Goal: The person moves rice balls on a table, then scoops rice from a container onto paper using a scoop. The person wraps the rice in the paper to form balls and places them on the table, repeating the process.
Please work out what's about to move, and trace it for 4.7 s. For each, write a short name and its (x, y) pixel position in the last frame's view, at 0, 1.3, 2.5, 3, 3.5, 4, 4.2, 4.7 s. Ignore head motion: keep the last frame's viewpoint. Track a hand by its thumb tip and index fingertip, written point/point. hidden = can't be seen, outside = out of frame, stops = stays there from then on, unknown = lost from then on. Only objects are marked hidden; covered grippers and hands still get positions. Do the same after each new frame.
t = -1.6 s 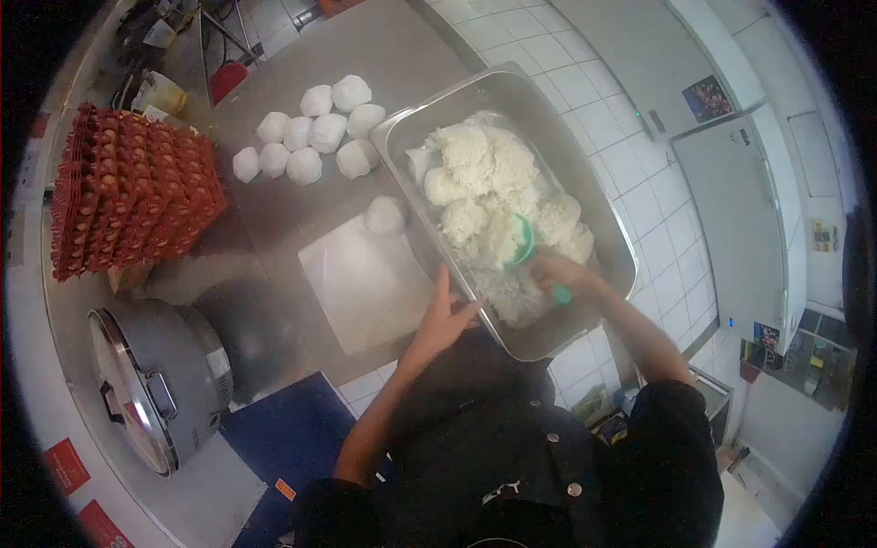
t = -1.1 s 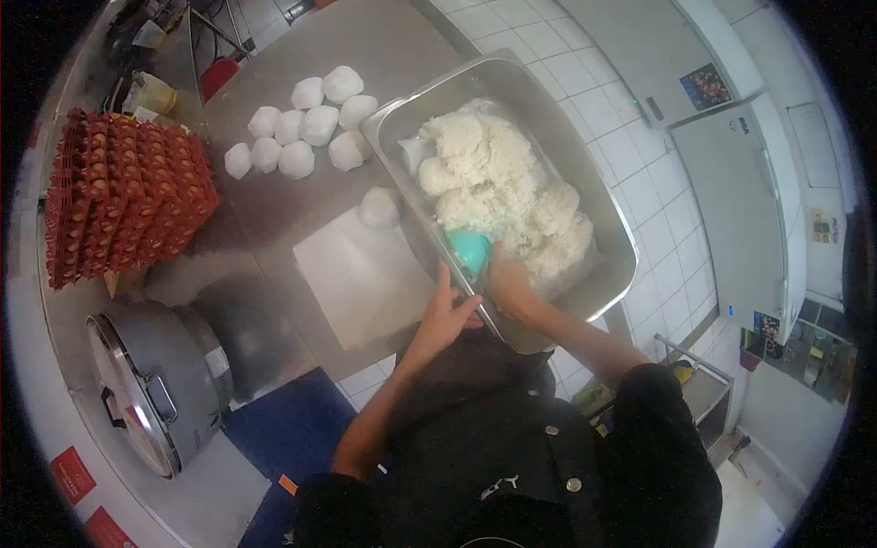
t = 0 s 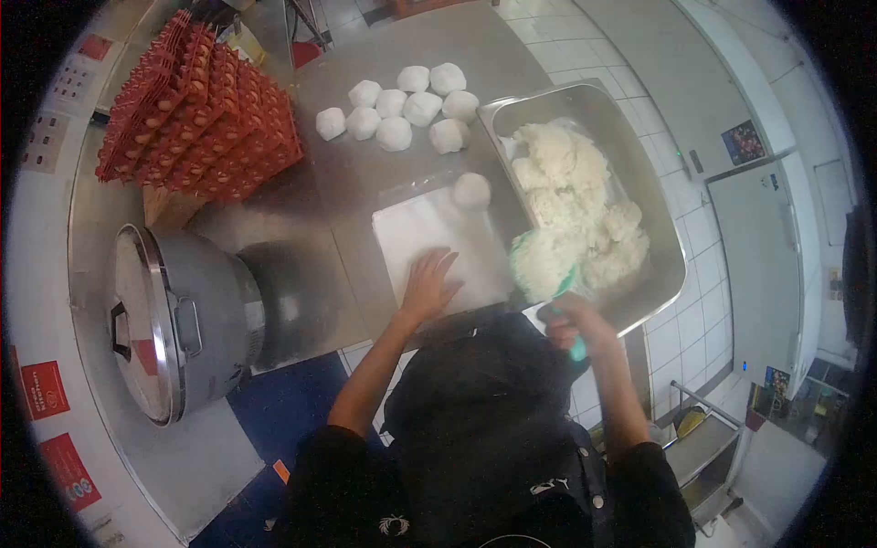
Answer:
green plastic rice scoop: (543, 271) (446, 254) (573, 265) stops
paper-wrapped rice ball: (471, 192) (471, 192) (471, 192) (471, 192) (471, 192) (472, 189) (474, 157) (474, 157)
left hand: (458, 283)/(455, 259) (428, 313)/(398, 273) (394, 268)/(394, 272) (394, 268)/(395, 275) (433, 294)/(427, 270) (460, 305)/(442, 262) stops
right hand: (551, 300)/(554, 307) (464, 279)/(465, 264) (459, 259)/(458, 254) (460, 256)/(460, 252) (452, 245)/(456, 241) (473, 210)/(475, 211) (461, 193)/(465, 183) (441, 224)/(433, 222)

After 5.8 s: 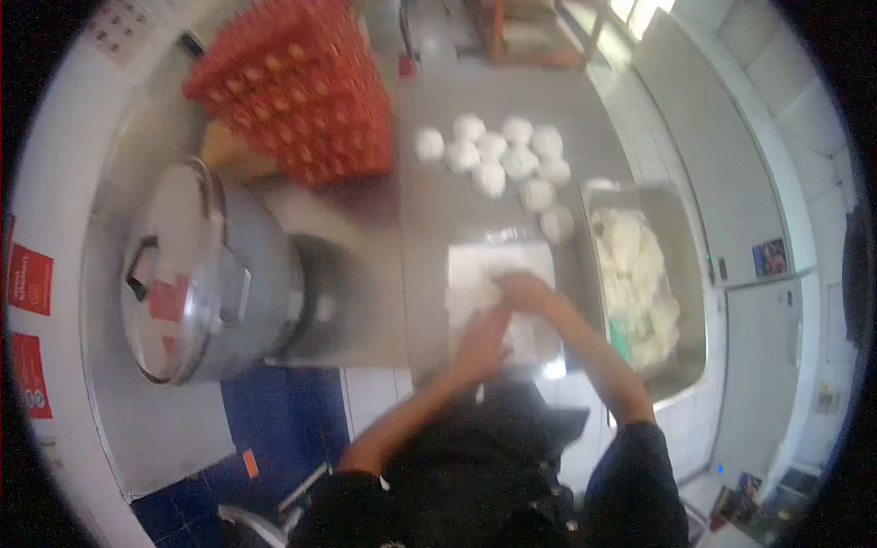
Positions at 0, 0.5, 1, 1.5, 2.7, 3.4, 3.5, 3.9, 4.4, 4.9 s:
white paper wrap with rice portion: (496, 293) (493, 316) (501, 318) (503, 305) (497, 309) (504, 300) (505, 298) (512, 303) (506, 211) (505, 208)
left hand: (510, 351)/(504, 311) (502, 354)/(504, 328) (495, 343)/(494, 309) (477, 319)/(481, 309) (490, 315)/(480, 306) (519, 304)/(498, 287) (518, 302)/(496, 283) (498, 287)/(498, 279) (498, 287)/(485, 272) (510, 302)/(502, 283)
right hand: (503, 301)/(496, 279) (502, 331)/(501, 299) (510, 345)/(512, 308) (524, 323)/(520, 308) (507, 323)/(518, 322) (506, 326)/(523, 301) (506, 324)/(523, 299) (510, 317)/(515, 302) (500, 215)/(519, 216) (615, 377)/(622, 373)

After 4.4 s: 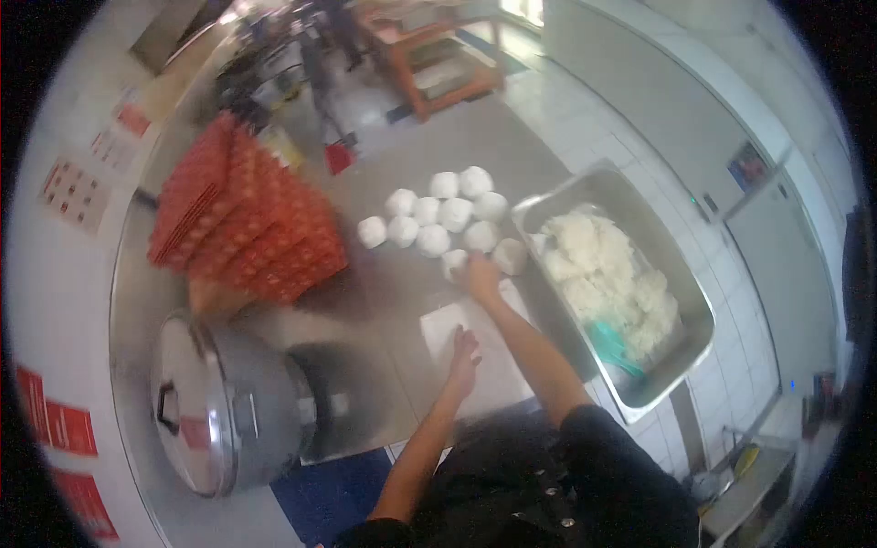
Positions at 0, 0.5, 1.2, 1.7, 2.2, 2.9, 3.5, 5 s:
green plastic rice scoop: (610, 342) (607, 341) (631, 301) (630, 300) (615, 307) (595, 332) (598, 358) (610, 344)
left hand: (472, 339)/(460, 327) (489, 347)/(478, 332) (520, 367)/(490, 334) stops
right hand: (451, 272)/(470, 265) (625, 372)/(631, 365) (649, 315)/(655, 298) (651, 313)/(659, 293) (639, 318)/(640, 313) (620, 345)/(618, 337) (617, 372)/(623, 378) (633, 358)/(639, 364)

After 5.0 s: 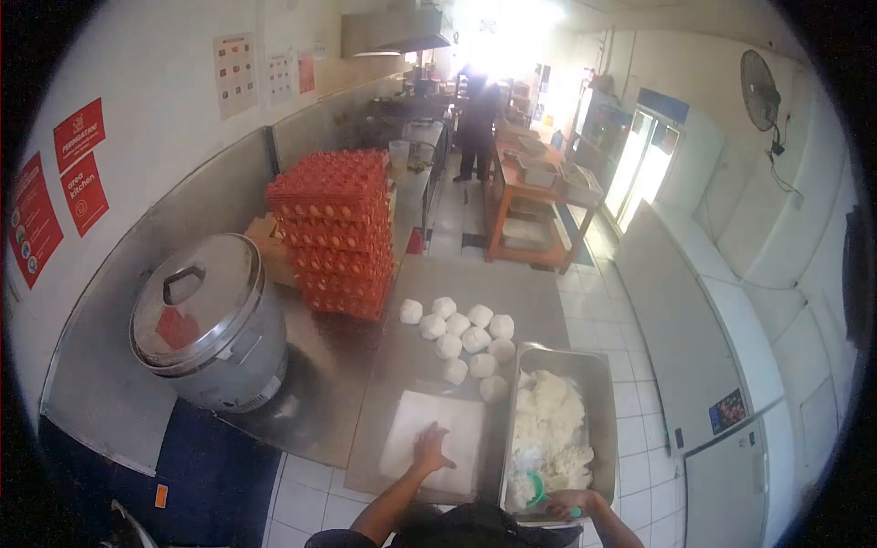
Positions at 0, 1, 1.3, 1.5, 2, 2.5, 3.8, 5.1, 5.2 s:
green plastic rice scoop: (532, 489) (459, 449) (459, 449) (434, 443) (432, 445) (448, 445) (532, 486) (513, 483) (518, 481)
left hand: (455, 466)/(447, 432) (423, 440)/(444, 418) (420, 423)/(442, 409) (418, 421)/(437, 408) (417, 430)/(433, 420) (424, 424)/(433, 414) stops
right hand: (545, 505)/(548, 512) (463, 465)/(449, 466) (461, 460)/(456, 465) (442, 459)/(451, 453) (438, 463)/(441, 457) (457, 461)/(476, 452) (543, 500)/(541, 506) (528, 500)/(526, 511) (535, 494)/(530, 506)

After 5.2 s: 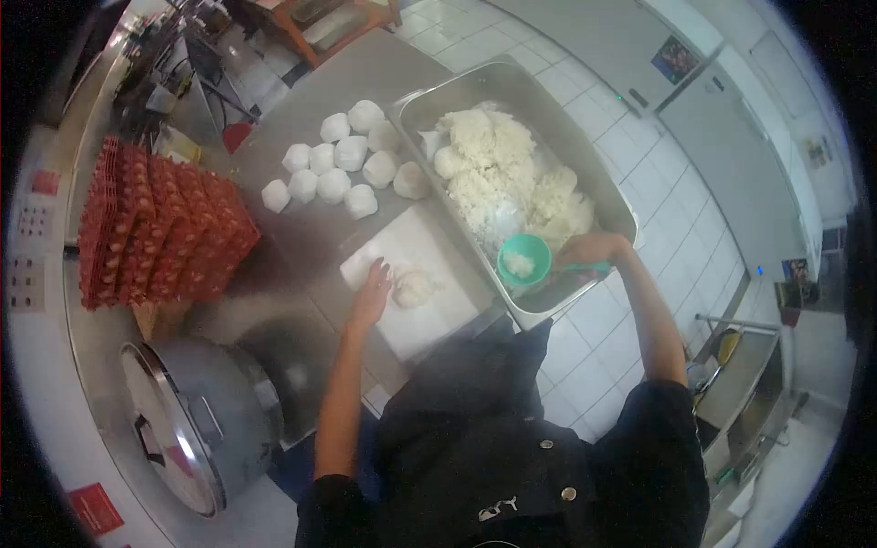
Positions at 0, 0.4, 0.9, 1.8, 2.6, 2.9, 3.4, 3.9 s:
green plastic rice scoop: (525, 260) (447, 269) (417, 293) (407, 285) (502, 264) stops
left hand: (387, 281)/(382, 259) (363, 284)/(358, 263) (382, 293)/(373, 277) (335, 276)/(332, 269) (408, 351)/(405, 346) (396, 349)/(395, 349) (376, 322)/(374, 313) (374, 309)/(374, 308)
right hand: (555, 266)/(560, 281) (483, 279)/(485, 294) (439, 318)/(438, 310) (433, 307)/(434, 290) (449, 330)/(437, 317) (453, 321)/(450, 318) (432, 299)/(432, 290) (425, 275)/(429, 270)

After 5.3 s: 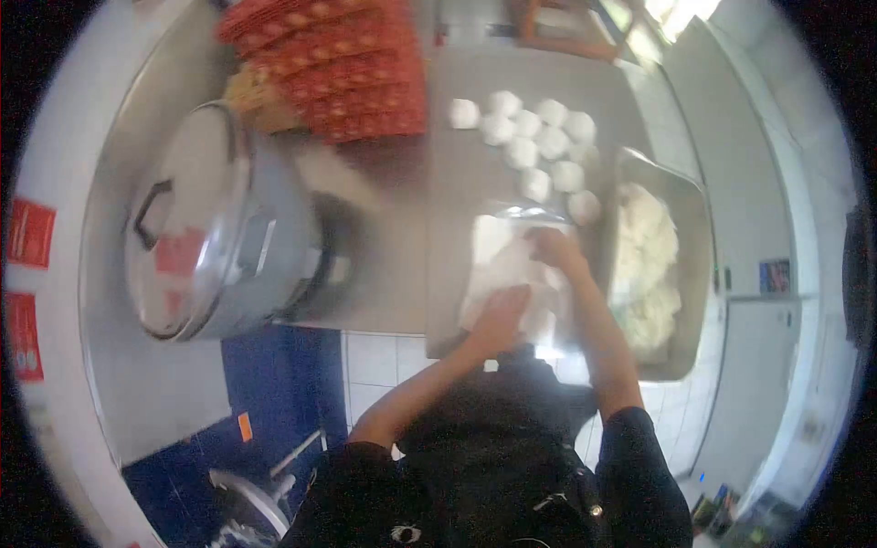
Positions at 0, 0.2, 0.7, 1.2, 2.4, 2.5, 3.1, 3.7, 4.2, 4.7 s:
white paper wrap with rice portion: (514, 273) (516, 271) (516, 277) (515, 291) (515, 279) (514, 286) (521, 286) (516, 285) (517, 277) (508, 265)
left hand: (525, 333)/(527, 291) (523, 334)/(529, 292) (524, 335)/(527, 293) (519, 332)/(519, 308) (508, 315)/(498, 300) (511, 309)/(500, 290) (495, 294)/(496, 290) (499, 276)/(498, 273) (523, 268)/(513, 268) (518, 266)/(517, 263)
right hand: (536, 258)/(528, 238) (539, 252)/(537, 236) (531, 273)/(527, 264) (522, 312)/(530, 282) (524, 306)/(528, 269) (521, 320)/(531, 286) (544, 308)/(545, 297) (551, 286)/(552, 285) (521, 286)/(536, 278) (515, 279)/(538, 268)

